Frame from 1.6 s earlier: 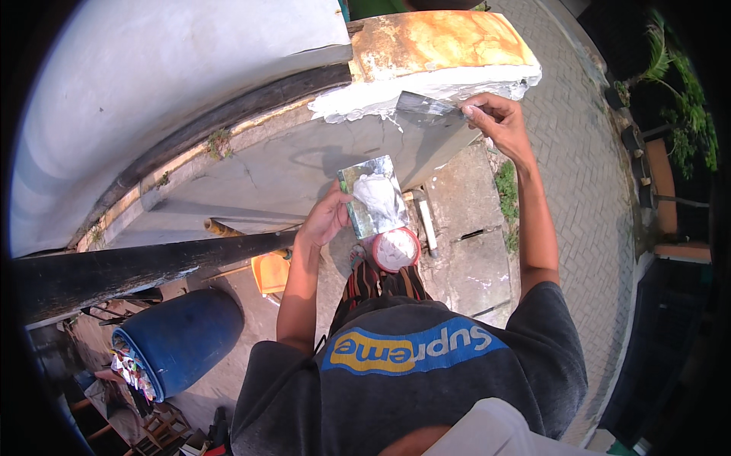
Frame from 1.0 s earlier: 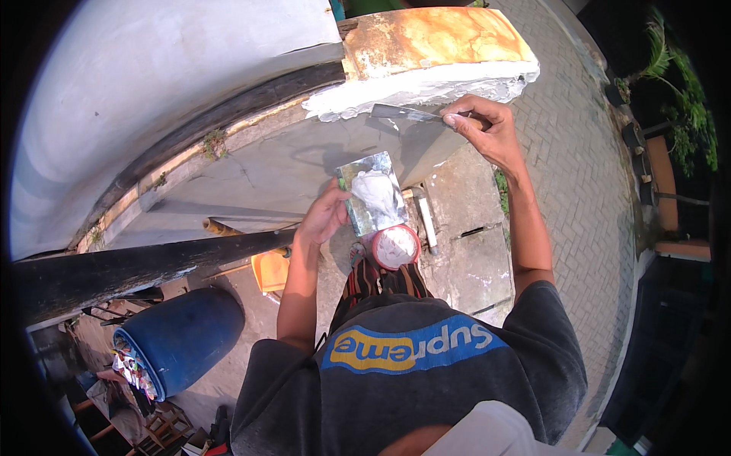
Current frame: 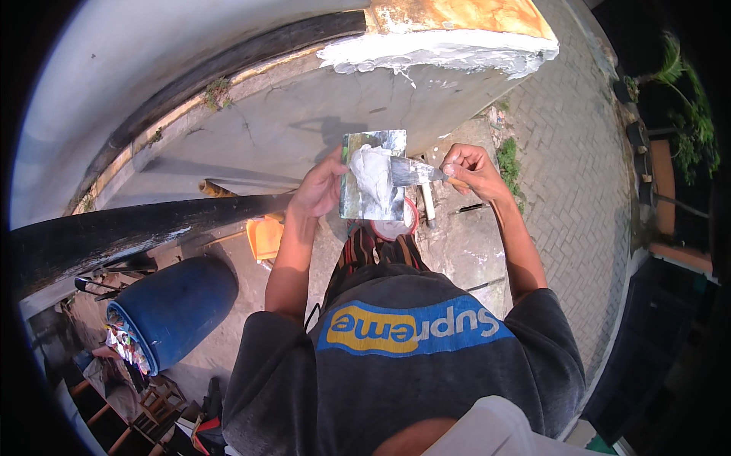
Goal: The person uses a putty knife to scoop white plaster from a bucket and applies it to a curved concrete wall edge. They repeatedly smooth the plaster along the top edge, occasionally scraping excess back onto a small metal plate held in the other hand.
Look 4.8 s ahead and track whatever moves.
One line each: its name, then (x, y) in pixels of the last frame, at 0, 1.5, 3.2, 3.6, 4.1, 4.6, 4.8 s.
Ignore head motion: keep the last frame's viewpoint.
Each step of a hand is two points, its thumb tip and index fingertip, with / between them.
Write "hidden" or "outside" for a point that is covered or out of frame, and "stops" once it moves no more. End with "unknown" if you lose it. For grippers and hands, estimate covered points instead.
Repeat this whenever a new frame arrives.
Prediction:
putty knife with yellow wooden handle: (432, 173) (298, 176) (290, 174) (295, 165) stops
small metal plate with white plaster: (373, 174) (333, 209) stops
left hand: (345, 166)/(365, 140) (307, 213)/(319, 185) (302, 213)/(311, 183) (304, 207)/(316, 178) unknown
right hand: (446, 169)/(448, 170) (416, 79)/(425, 76) (393, 82)/(410, 81) (395, 80)/(405, 79) (409, 75)/(415, 79) (404, 86)/(415, 83) (398, 81)/(409, 78)

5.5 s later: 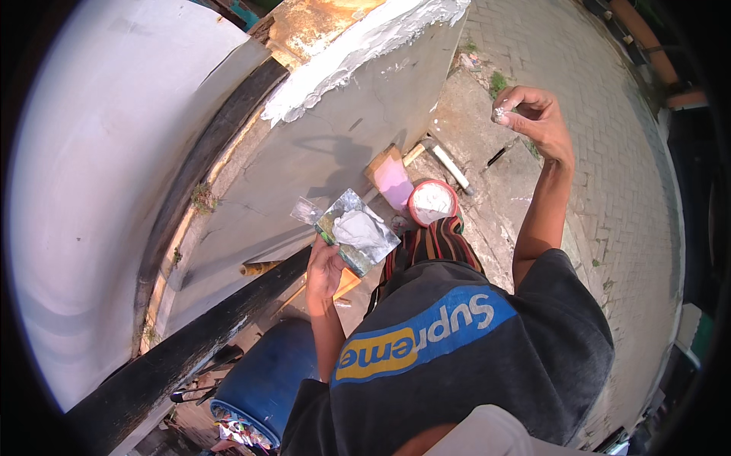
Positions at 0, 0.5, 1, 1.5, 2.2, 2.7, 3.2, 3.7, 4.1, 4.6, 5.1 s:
putty knife with yellow wooden handle: (310, 213) (326, 203) (352, 199) (377, 245) (396, 260) (394, 253) (394, 213) (405, 157) (380, 156) (346, 99) (286, 79)
small metal plate with white plaster: (356, 233) (372, 225) (396, 216) (387, 253) (396, 264) (395, 257) (424, 219) (441, 191) (432, 185) (324, 190) (316, 201)
left hand: (336, 246)/(336, 215) (350, 237)/(348, 209) (378, 232)/(370, 208) (378, 259)/(368, 241) (393, 261)/(380, 255) (389, 255)/(380, 247) (414, 227)/(408, 215) (422, 196)/(424, 172) (411, 191)/(407, 159) (300, 204)/(304, 173) (294, 215)/(299, 185)
right hand: (504, 117)/(504, 112) (541, 118)/(546, 114) (529, 112)/(535, 103) (477, 182)/(477, 179) (474, 196)/(479, 190) (474, 195)/(472, 200) (474, 198)/(476, 184) (441, 169)/(422, 178) (431, 174)/(409, 169) (382, 98)/(369, 81) (310, 72)/(296, 55)

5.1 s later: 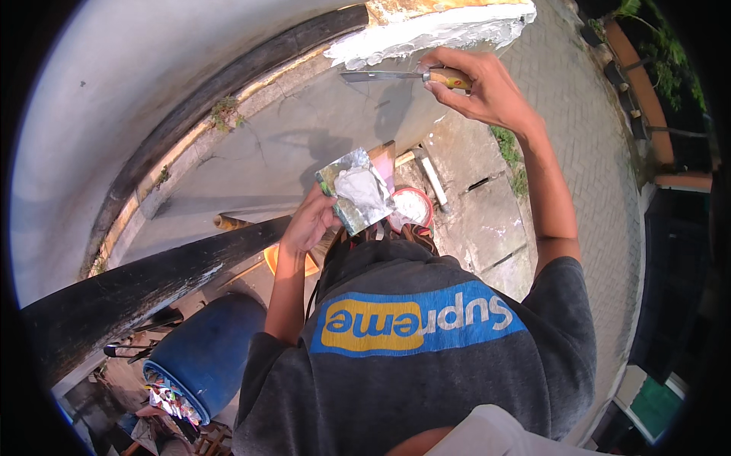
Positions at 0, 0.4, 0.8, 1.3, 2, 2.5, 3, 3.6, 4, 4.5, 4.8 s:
putty knife with yellow wooden handle: (409, 76) (414, 71) (401, 95) (404, 99) (377, 86) (348, 101) (369, 84) (368, 88) (426, 86) (383, 89) (406, 102)
small metal plate with white plaster: (356, 190) (368, 188) (374, 189) (375, 188) (378, 186) (374, 190) (378, 188) (377, 188) (376, 188) (374, 184) (375, 182)
left hand: (333, 197)/(341, 170) (343, 194)/(352, 168) (350, 192)/(359, 167) (352, 190)/(362, 165) (354, 186)/(365, 162) (354, 187)/(365, 163) (354, 186)/(364, 163) (355, 188)/(364, 163) (354, 189)/(364, 164) (353, 184)/(363, 161) (350, 180)/(364, 157)
right hand: (436, 84)/(427, 62) (440, 85)/(436, 62) (427, 116)/(425, 99) (430, 123)/(429, 104) (425, 143)/(395, 109) (387, 150)/(359, 111) (406, 135)/(380, 95) (413, 130)/(384, 97) (448, 120)/(442, 84) (402, 126)/(387, 107) (423, 138)/(411, 119)

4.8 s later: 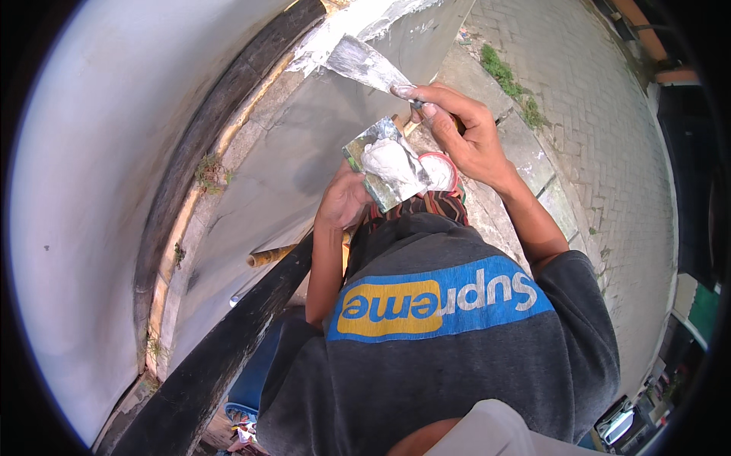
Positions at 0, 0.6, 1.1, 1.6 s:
putty knife with yellow wooden handle: (394, 82) (475, 162) (458, 156) (430, 96)
small metal plate with white plaster: (387, 164) (379, 151) stops
right hand: (426, 116)/(406, 98) (494, 181)/(491, 161) (475, 174)/(475, 156) (451, 129)/(448, 99)

